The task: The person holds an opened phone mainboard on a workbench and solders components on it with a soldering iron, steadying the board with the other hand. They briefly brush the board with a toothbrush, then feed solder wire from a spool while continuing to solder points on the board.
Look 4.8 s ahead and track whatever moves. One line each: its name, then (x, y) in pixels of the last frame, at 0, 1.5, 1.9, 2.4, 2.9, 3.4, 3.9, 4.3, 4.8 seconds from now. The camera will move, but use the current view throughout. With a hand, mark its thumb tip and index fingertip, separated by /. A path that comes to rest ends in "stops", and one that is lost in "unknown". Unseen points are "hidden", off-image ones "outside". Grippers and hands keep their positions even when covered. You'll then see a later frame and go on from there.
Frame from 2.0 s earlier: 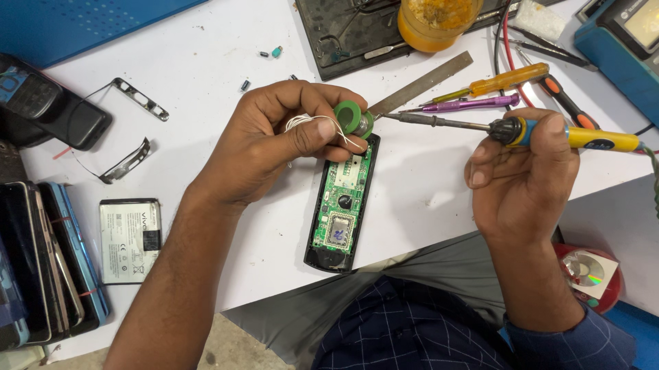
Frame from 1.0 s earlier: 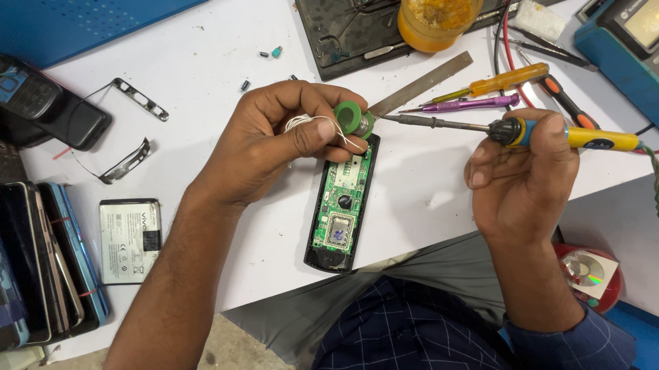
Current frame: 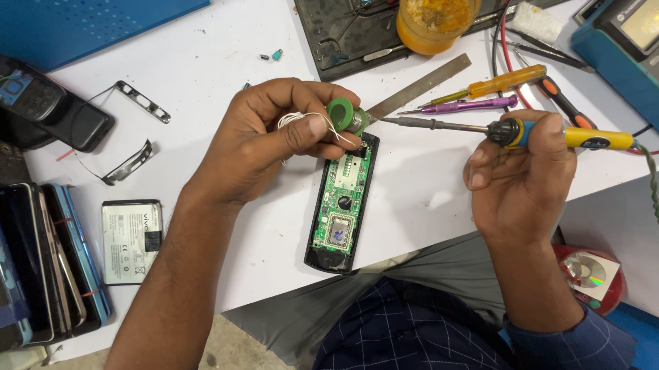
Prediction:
blue and yellow soldering iron: (510, 133) (505, 131) (506, 130) (522, 124) (523, 122) (533, 141) (539, 138) (545, 147) (577, 163)
green solder spool: (347, 116) (228, 53) (207, 48) (207, 48) (207, 48) (207, 48) (207, 48) (207, 48) hidden
coiled white wire: (300, 120) (198, 63) (197, 69) (314, 130) (323, 132) (334, 143) (327, 145) (333, 149) (342, 148)
left hand: (326, 120)/(333, 124) (219, 45)/(224, 48) (233, 54)/(230, 58) (341, 141)/(339, 143) (354, 146)/(349, 148) (361, 154)/(357, 157) (357, 158)/(349, 165) (357, 166)/(348, 166) (358, 165)/(347, 170)
right hand: (560, 130)/(512, 143) (557, 127)/(507, 140) (557, 127)/(507, 139) (573, 121)/(527, 132) (574, 123)/(529, 133) (568, 150)/(543, 146) (577, 146)/(543, 148) (581, 155)/(551, 153) (613, 175)/(569, 158)

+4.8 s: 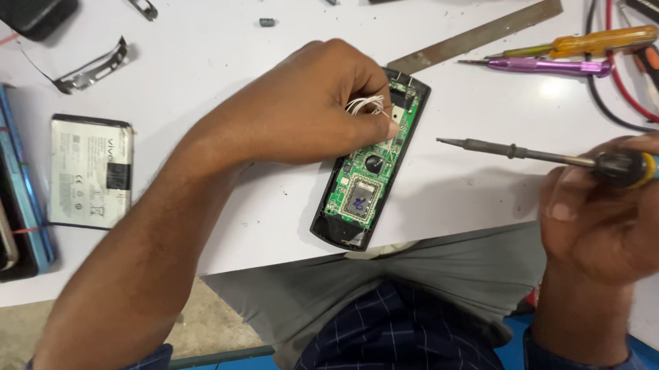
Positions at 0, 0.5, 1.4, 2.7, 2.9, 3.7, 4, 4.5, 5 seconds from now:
blue and yellow soldering iron: (623, 168) (627, 175) (592, 189) (604, 189) (609, 189) (575, 192) stops
coiled white wire: (368, 105) (377, 99) stops
right hand: outside/(615, 160) (654, 215)/(613, 168) (619, 202)/(602, 168) (617, 203)/(608, 168) (633, 205)/(614, 171) (607, 210)/(597, 169) stops

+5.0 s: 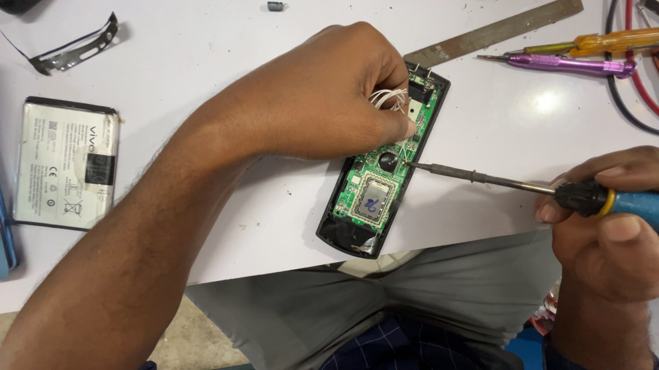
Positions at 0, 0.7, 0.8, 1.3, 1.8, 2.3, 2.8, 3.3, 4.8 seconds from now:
blue and yellow soldering iron: (585, 198) (583, 199) (592, 199) (591, 197) (598, 195) (590, 196) (583, 198) (571, 201) (579, 204)
right hand: (620, 215)/(606, 176) (619, 214)/(604, 177) (628, 212)/(611, 175) (630, 211)/(610, 177) (633, 211)/(615, 177) (623, 212)/(608, 183) (616, 212)/(601, 176) (605, 213)/(597, 179) (611, 217)/(599, 182)

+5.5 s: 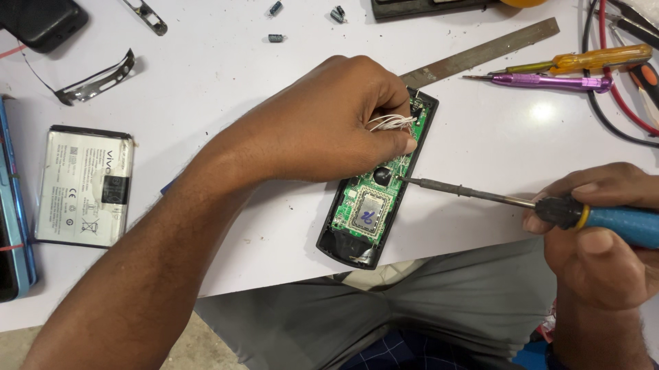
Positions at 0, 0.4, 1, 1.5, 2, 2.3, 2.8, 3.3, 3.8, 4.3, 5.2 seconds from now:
blue and yellow soldering iron: (562, 212) (564, 212) (560, 214) (560, 213) (572, 211) (559, 211) (558, 210) (577, 199) (559, 195) (558, 197) (561, 191)
coiled white wire: (390, 122) (390, 122) (389, 124) (389, 123) (387, 119) (386, 114) (389, 107) (390, 99) (384, 101) stops
left hand: (400, 146)/(386, 146) (401, 146)/(387, 145) (401, 146)/(384, 148) (401, 147)/(384, 146) (403, 142)/(385, 146) (402, 137)/(390, 143) (399, 130)/(393, 128) (412, 118)/(399, 118) (404, 122)/(392, 121) stops
right hand: (592, 226)/(587, 191) (595, 226)/(586, 195) (593, 227)/(584, 193) (588, 226)/(583, 191) (603, 220)/(592, 189) (590, 220)/(586, 190) (590, 218)/(584, 187) (613, 203)/(585, 188) (596, 198)/(578, 185) (594, 201)/(576, 185) (597, 195)/(579, 181)

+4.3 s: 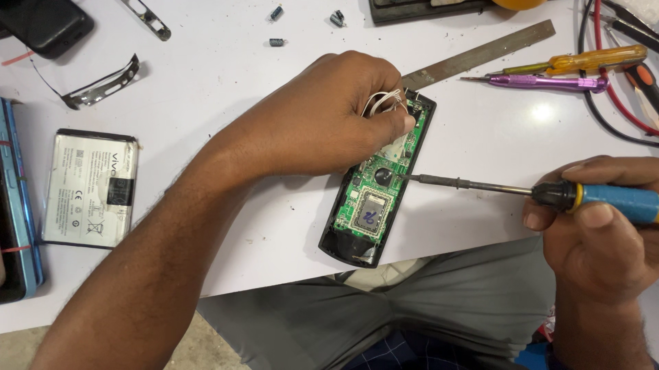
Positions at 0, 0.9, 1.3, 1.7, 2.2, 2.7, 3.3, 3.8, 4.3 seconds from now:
blue and yellow soldering iron: (557, 195) (560, 190) (564, 193) (559, 191) (559, 192) (559, 194) (557, 191) (568, 191) (589, 180)
coiled white wire: (383, 101) (383, 101) (384, 100) (384, 100) (384, 102) (384, 102) (383, 102) (381, 102) (377, 88)
left hand: (402, 120)/(391, 119) (401, 120)/(391, 119) (401, 120)/(392, 118) (400, 122)/(391, 121) (400, 121)/(390, 122) (402, 122)/(390, 122) (401, 123)/(390, 122) (402, 122)/(391, 122) (403, 106)/(388, 114)
right hand: (593, 199)/(575, 184) (596, 193)/(578, 180) (598, 195)/(576, 178) (590, 193)/(573, 182) (593, 191)/(574, 181) (595, 194)/(574, 183) (590, 191)/(567, 184) (606, 192)/(581, 185) (627, 189)/(597, 182)

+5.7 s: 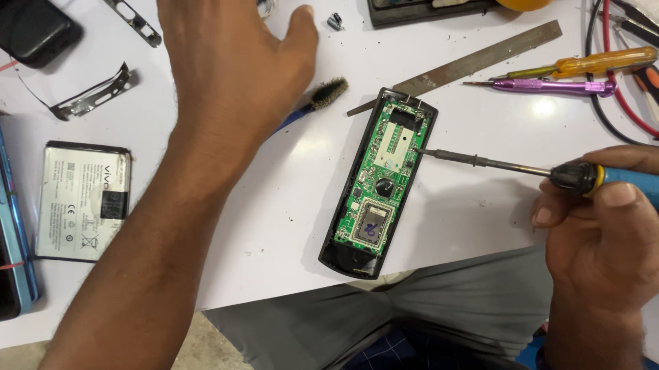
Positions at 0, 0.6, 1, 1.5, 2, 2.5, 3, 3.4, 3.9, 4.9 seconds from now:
blue and yellow soldering iron: (577, 177) (579, 178) (573, 175) (580, 170) (580, 171) (572, 170) (571, 171) (573, 171) (569, 170) (564, 172)
right hand: (612, 195)/(591, 185) (615, 196)/(591, 183) (607, 186)/(586, 181) (618, 179)/(591, 177) (613, 179)/(589, 176) (606, 176)/(582, 173) (605, 182)/(580, 176) (609, 182)/(584, 178) (605, 176)/(579, 175) (603, 176)/(578, 177)

